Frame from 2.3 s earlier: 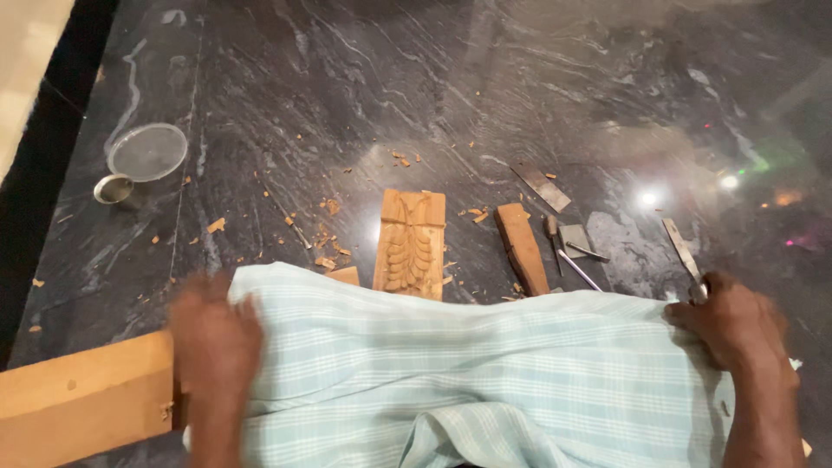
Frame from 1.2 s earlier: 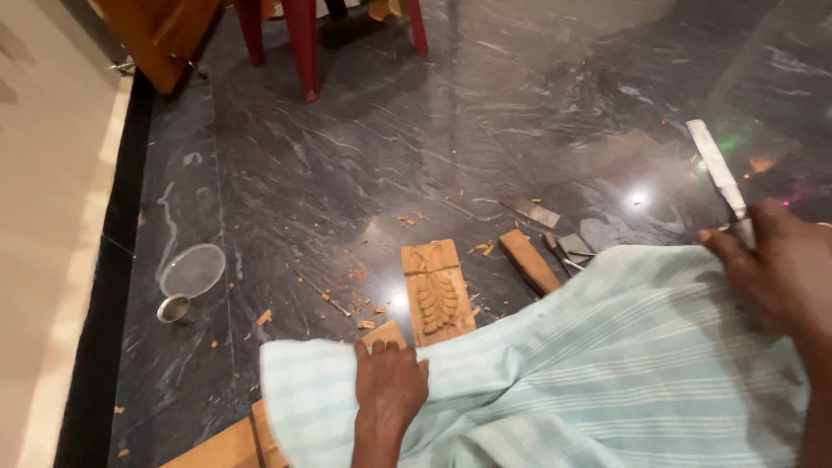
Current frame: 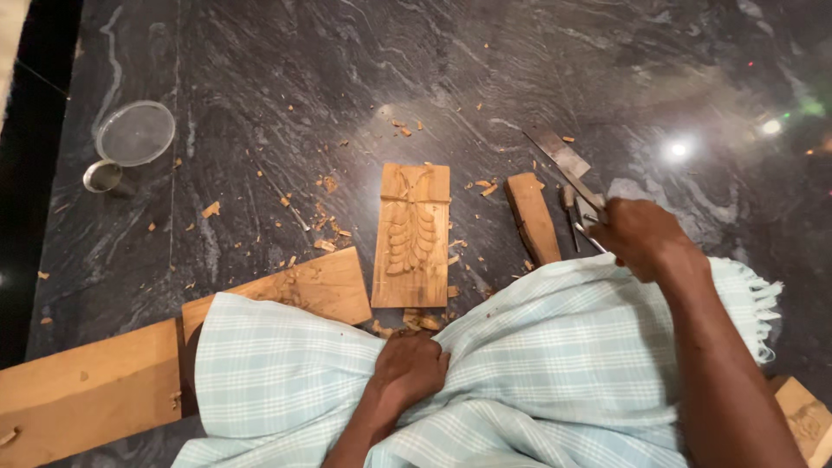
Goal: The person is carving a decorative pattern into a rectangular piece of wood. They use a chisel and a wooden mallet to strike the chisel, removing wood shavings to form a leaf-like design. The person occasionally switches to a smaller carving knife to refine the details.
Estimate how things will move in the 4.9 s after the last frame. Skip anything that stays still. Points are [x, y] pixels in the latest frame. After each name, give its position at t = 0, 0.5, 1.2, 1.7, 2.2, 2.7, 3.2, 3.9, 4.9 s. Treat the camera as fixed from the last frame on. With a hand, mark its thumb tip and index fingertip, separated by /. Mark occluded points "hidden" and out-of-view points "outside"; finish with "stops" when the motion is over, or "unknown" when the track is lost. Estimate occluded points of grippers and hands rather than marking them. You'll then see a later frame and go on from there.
wooden block with carved leaf pattern: [412, 234] [412, 234] [416, 238] [439, 219] [381, 205] [375, 161] [413, 197] [431, 244] [427, 220]
flat chisel with wooden handle: [595, 202] [572, 214] [568, 206] [568, 208] [572, 206] [576, 203] [587, 197] [554, 236] [483, 284]
left hand: [448, 355]/[433, 359] [449, 357]/[435, 364] [460, 253]/[393, 222] [452, 229]/[406, 197] [350, 188]/[367, 174] [409, 201]/[372, 131] [433, 236]/[416, 170] [417, 297]/[404, 212] [411, 271]/[388, 191]
right hand: [589, 227]/[610, 243] [554, 210]/[551, 217] [548, 199]/[546, 200] [550, 198]/[546, 202] [555, 193]/[552, 201] [558, 192]/[554, 199] [569, 186]/[565, 193] [543, 227]/[538, 229] [474, 301]/[482, 289]

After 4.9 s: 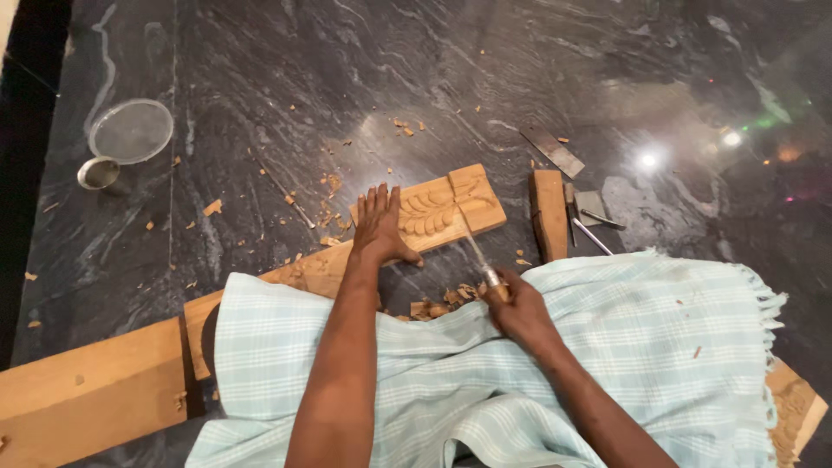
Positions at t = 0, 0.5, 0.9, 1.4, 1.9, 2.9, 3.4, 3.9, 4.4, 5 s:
flat chisel with wooden handle: [490, 274] [488, 271] [472, 279] [466, 274] [465, 269] [464, 280] [472, 264] [485, 263] [478, 279] [505, 266]
left hand: [417, 264]/[394, 185] [416, 258]/[390, 184] [425, 260]/[388, 181] [433, 248]/[387, 182] [430, 243]/[388, 183] [428, 259]/[390, 183] [437, 246]/[398, 182] [437, 251]/[395, 185] [435, 259]/[382, 186] [420, 264]/[383, 188]
right hand: [482, 291]/[488, 279] [483, 289]/[482, 275] [481, 286]/[468, 275] [481, 285]/[473, 266] [476, 273]/[469, 262] [479, 292]/[470, 274] [483, 268]/[474, 257] [499, 267]/[487, 255] [488, 295]/[480, 272] [504, 284]/[513, 265]

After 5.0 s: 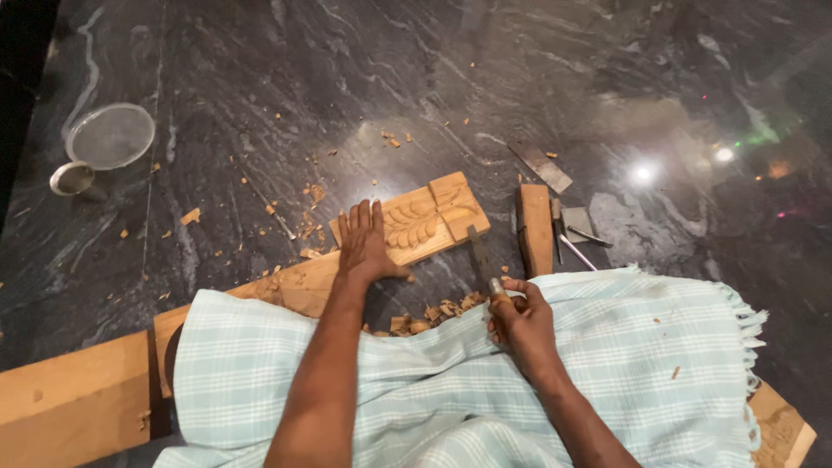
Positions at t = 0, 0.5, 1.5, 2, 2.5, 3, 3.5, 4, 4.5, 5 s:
wooden block with carved leaf pattern: [411, 225] [410, 223] [408, 224] [410, 226] [408, 227] [406, 227] [408, 225] [416, 235] [426, 254] [437, 246]
flat chisel with wooden handle: [495, 283] [462, 297] [460, 298] [452, 294] [446, 296] [446, 299] [453, 298] [468, 283] [500, 258] [484, 246]
left hand: [410, 279]/[373, 200] [390, 282]/[364, 201] [394, 282]/[363, 201] [388, 278]/[366, 204] [386, 277]/[367, 204] [384, 282]/[365, 205] [385, 282]/[361, 205] [386, 285]/[368, 226] [393, 304]/[379, 239] [424, 281]/[382, 242]
right hand: [494, 302]/[504, 282] [472, 325]/[478, 288] [470, 319]/[467, 284] [460, 328]/[453, 291] [454, 323]/[448, 291] [452, 324]/[447, 294] [459, 322]/[454, 290] [468, 314]/[475, 280] [480, 276]/[496, 262] [470, 259]/[477, 245]

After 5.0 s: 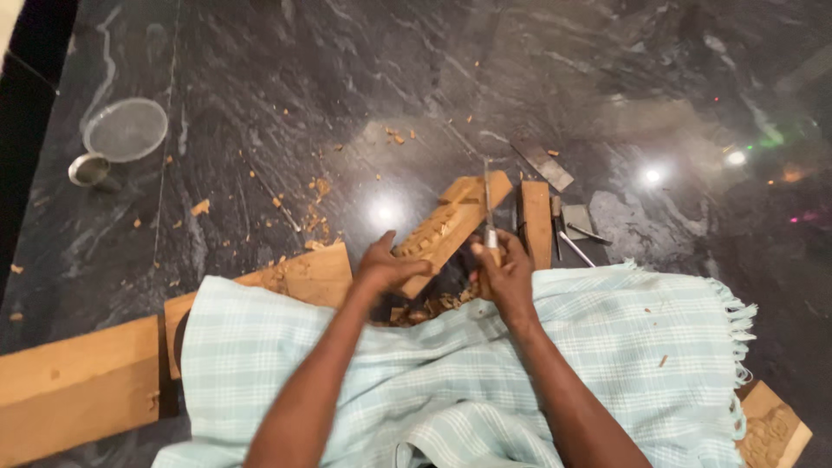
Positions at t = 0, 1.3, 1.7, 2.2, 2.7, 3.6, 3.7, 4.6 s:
wooden block with carved leaf pattern: [445, 234] [427, 217] [427, 231] [434, 240] [438, 260] [436, 264] [436, 264] [438, 275]
flat chisel with wooden handle: [491, 234] [558, 197] [553, 195] [515, 129] [474, 137] [485, 151] [489, 151] [466, 174]
left hand: [430, 268]/[390, 229] [418, 230]/[395, 206] [414, 245]/[395, 215] [415, 259]/[404, 221] [417, 272]/[414, 232] [416, 278]/[414, 237] [416, 277]/[414, 237] [412, 289]/[411, 251]
right hand: [476, 246]/[484, 234] [553, 208]/[562, 178] [552, 207]/[549, 184] [499, 117]/[506, 128] [449, 126]/[463, 140] [466, 143]/[473, 155] [468, 145]/[474, 157] [451, 176]/[460, 177]

